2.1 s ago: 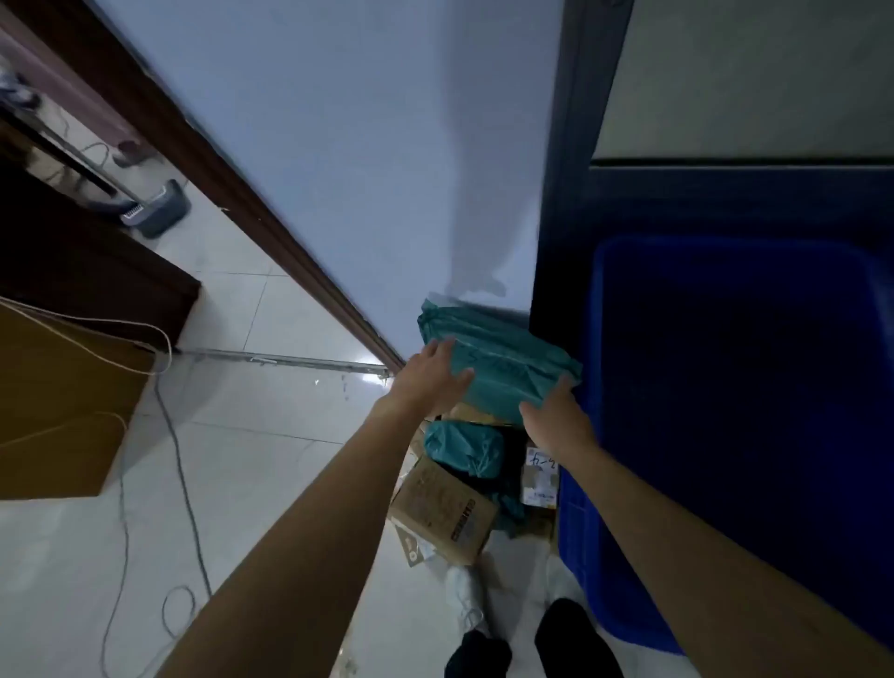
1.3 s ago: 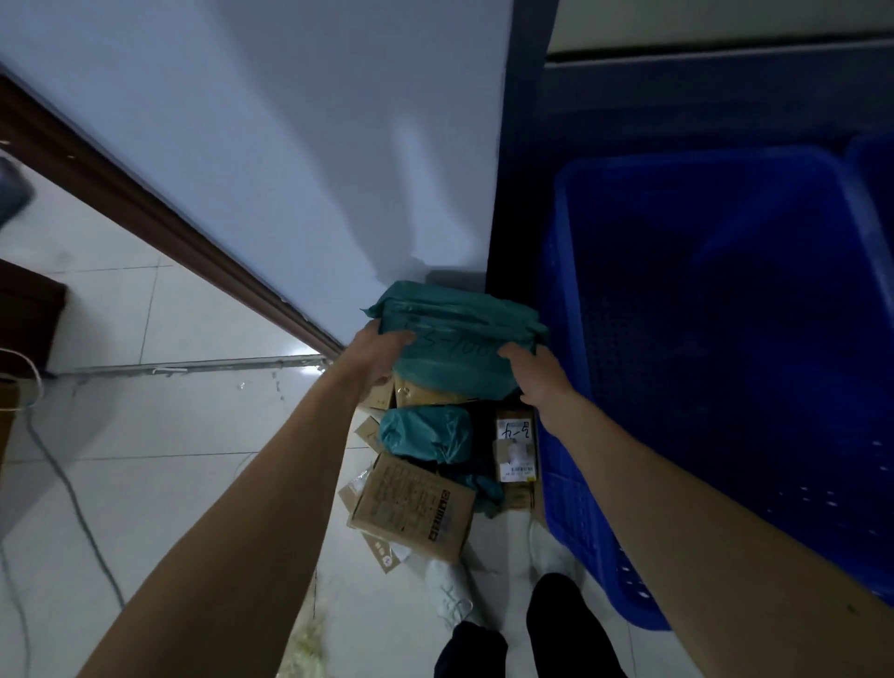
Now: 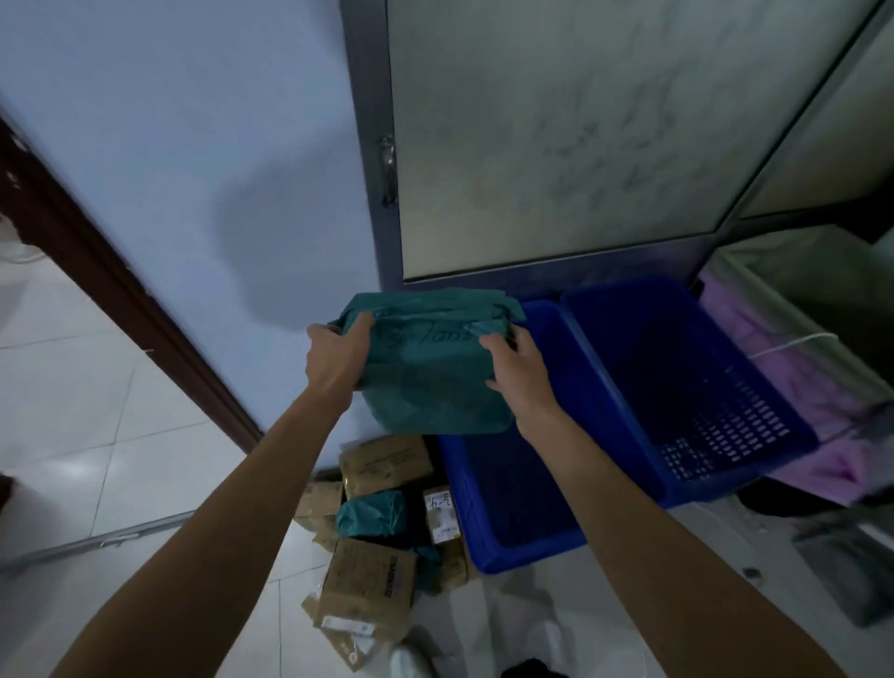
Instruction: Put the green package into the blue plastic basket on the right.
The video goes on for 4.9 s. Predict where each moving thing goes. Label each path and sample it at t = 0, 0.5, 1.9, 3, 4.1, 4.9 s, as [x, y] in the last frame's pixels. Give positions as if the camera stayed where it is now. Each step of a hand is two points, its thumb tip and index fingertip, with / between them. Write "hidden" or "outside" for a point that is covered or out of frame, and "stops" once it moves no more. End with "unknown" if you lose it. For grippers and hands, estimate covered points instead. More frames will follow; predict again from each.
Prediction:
large green plastic mailer package: [433, 361] [622, 390] [735, 292] [736, 318] stops
left hand: [373, 313]/[344, 332] [576, 322]/[537, 348] [693, 293]/[677, 258] [737, 306]/[733, 297] [766, 318]/[731, 340] [699, 313]/[677, 323]
right hand: [486, 337]/[489, 327] [701, 323]/[679, 301] [805, 250]/[790, 281] [770, 286]/[750, 311] [777, 312]/[754, 345] [809, 296]/[770, 299]

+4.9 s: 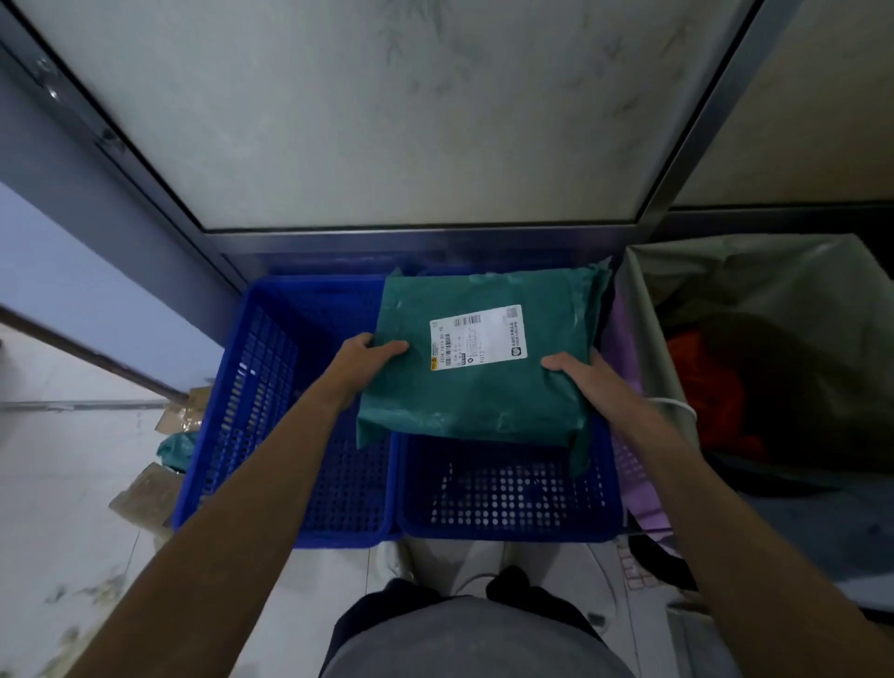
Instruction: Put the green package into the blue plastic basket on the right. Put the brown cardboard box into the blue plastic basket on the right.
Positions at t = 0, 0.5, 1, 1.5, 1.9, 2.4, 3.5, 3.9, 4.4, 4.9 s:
large green plastic mailer package: [482, 358] [508, 432] [501, 465] [493, 471] [496, 466] [484, 475] stops
left hand: [410, 341]/[397, 346] [449, 416]/[424, 419] [465, 451]/[425, 447] [474, 484]/[433, 462] [478, 472]/[444, 453] [468, 433]/[446, 424] [16, 606]/[33, 616] outside outside [62, 541]/[66, 519]
right hand: [536, 355]/[552, 339] [560, 440]/[556, 418] [529, 453]/[555, 457] [515, 462]/[538, 463] [522, 459]/[541, 460] [507, 452]/[526, 461] [151, 577]/[179, 577] [104, 546]/[115, 556] [73, 534]/[124, 507] [126, 539]/[165, 531]

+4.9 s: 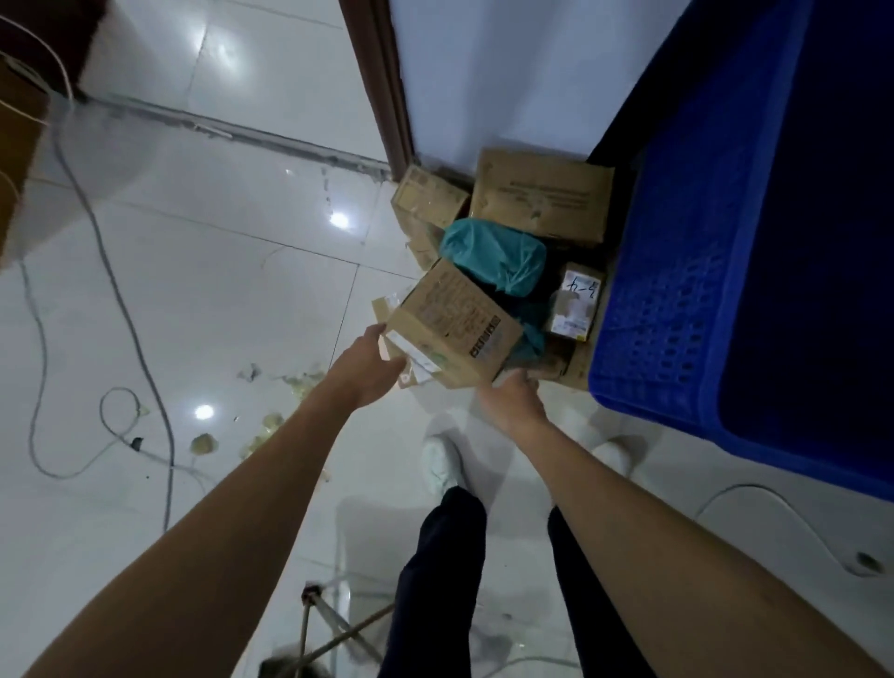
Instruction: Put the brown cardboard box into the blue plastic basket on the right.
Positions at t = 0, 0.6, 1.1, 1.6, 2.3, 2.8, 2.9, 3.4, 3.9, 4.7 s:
brown cardboard box with green logo: [451, 326] [457, 324] [457, 327] [462, 323] [482, 269] hidden hidden hidden hidden outside
left hand: [398, 359]/[379, 322] [412, 347]/[398, 305] [410, 360]/[404, 312] [416, 350]/[408, 305] [388, 292]/[378, 224] unknown
right hand: [485, 380]/[515, 376] [481, 371]/[483, 377] [488, 374]/[484, 374] [489, 359]/[494, 359] [580, 306]/[576, 300] unknown

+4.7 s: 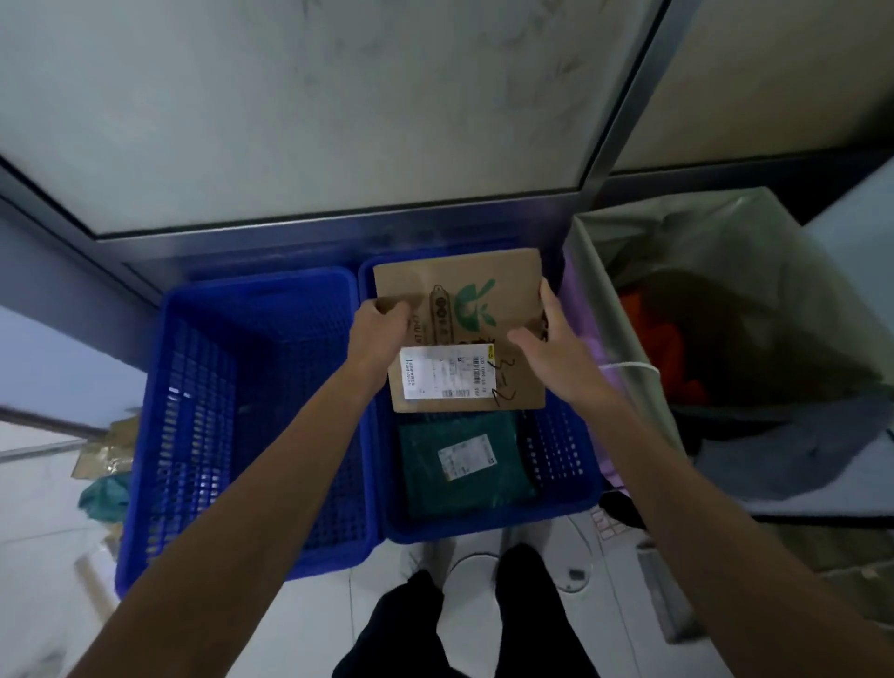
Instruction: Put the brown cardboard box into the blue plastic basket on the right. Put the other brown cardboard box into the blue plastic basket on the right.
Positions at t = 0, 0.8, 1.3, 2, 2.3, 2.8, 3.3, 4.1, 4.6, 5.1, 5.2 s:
brown cardboard box with green logo: [461, 331] [446, 359] [437, 378] stops
left hand: [406, 309]/[402, 308] [424, 359]/[397, 358] [432, 394]/[390, 372] [436, 420]/[410, 405] [442, 413]/[426, 405] [425, 430]/[407, 414] [364, 570]/[335, 538] outside outside outside outside
right hand: [509, 327]/[544, 276] [476, 353]/[479, 338] [452, 374]/[460, 365] [467, 399]/[474, 401] [458, 405]/[462, 413] [451, 443]/[465, 440] [427, 553]/[459, 573] outside outside [3, 625]/[10, 641] [12, 623]/[18, 640]

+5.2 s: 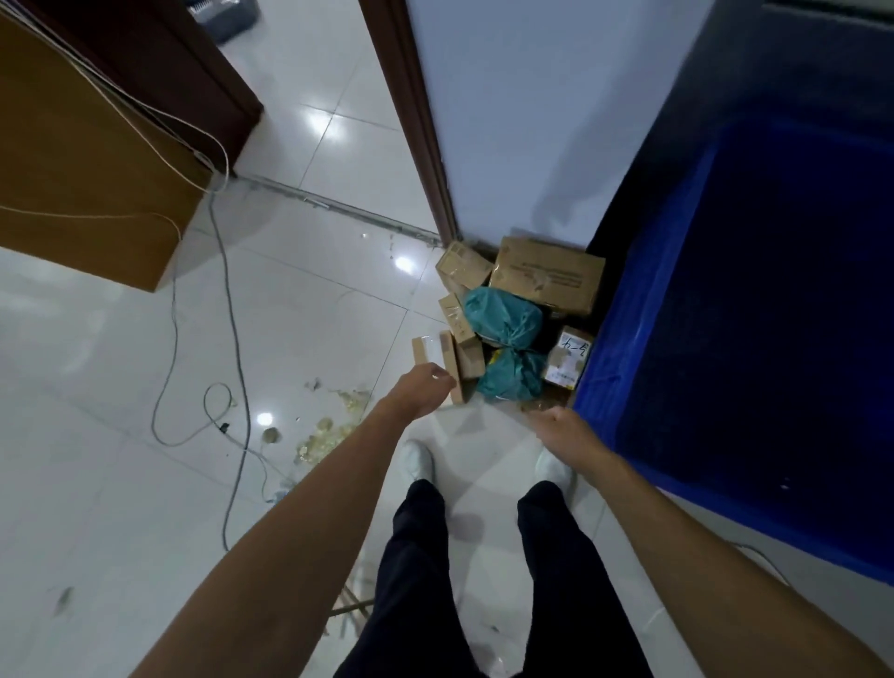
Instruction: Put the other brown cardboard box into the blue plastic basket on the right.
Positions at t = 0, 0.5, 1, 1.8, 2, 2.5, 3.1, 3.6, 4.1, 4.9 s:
brown cardboard box with orange patch and white tape: [437, 362] [437, 362] [433, 369] [399, 343] [406, 315] [717, 114] outside hidden hidden hidden
left hand: [451, 380]/[450, 381] [408, 381]/[399, 388] [423, 375]/[420, 372] [391, 354]/[383, 345] [398, 326]/[382, 311] [688, 199]/[662, 145] outside unknown
right hand: [528, 417]/[542, 438] [462, 404]/[470, 411] [443, 371]/[454, 368] [411, 349]/[417, 343] [417, 326]/[429, 312] [747, 142]/[762, 133] outside unknown

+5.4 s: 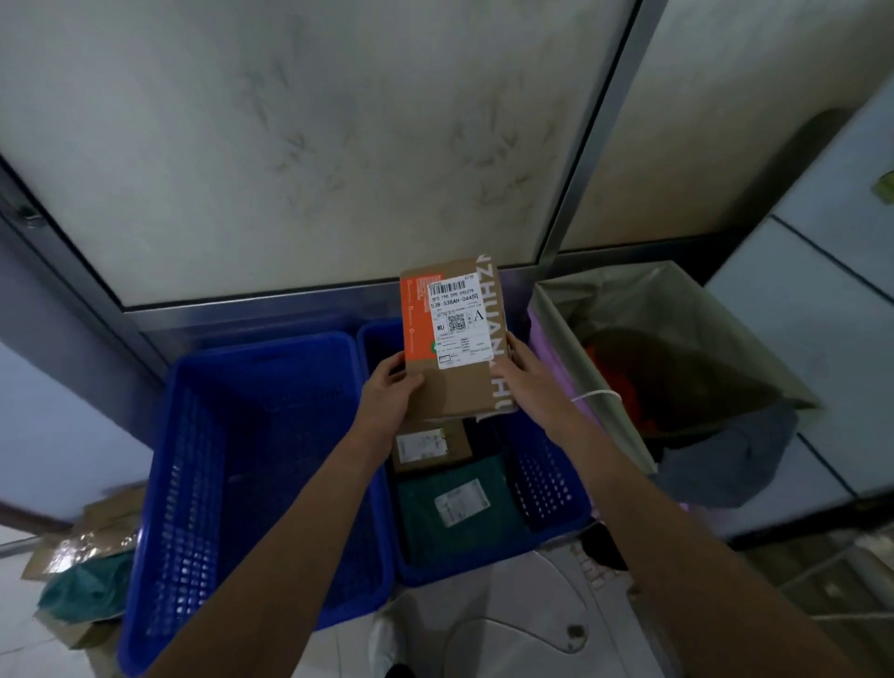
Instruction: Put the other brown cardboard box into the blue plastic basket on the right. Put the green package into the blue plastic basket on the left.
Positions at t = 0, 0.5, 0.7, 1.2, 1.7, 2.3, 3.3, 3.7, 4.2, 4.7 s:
brown cardboard box with orange patch and white tape: [455, 341] [475, 369] [480, 384] [480, 390] [483, 404] [483, 417] stops
left hand: [419, 372]/[407, 352] [453, 405]/[455, 382] [469, 418]/[468, 396] [471, 390]/[465, 398] [477, 426]/[466, 421] [467, 448]/[464, 425] [492, 432]/[478, 407] [456, 413]/[427, 389] [264, 524]/[231, 511] outside
right hand: [485, 360]/[486, 332] [502, 373]/[500, 355] [503, 385]/[502, 366] [495, 408]/[505, 385] [489, 421]/[511, 397] [487, 451]/[481, 439] [494, 446]/[501, 437] [493, 434]/[506, 441] [370, 474]/[386, 476] [188, 640]/[218, 603]

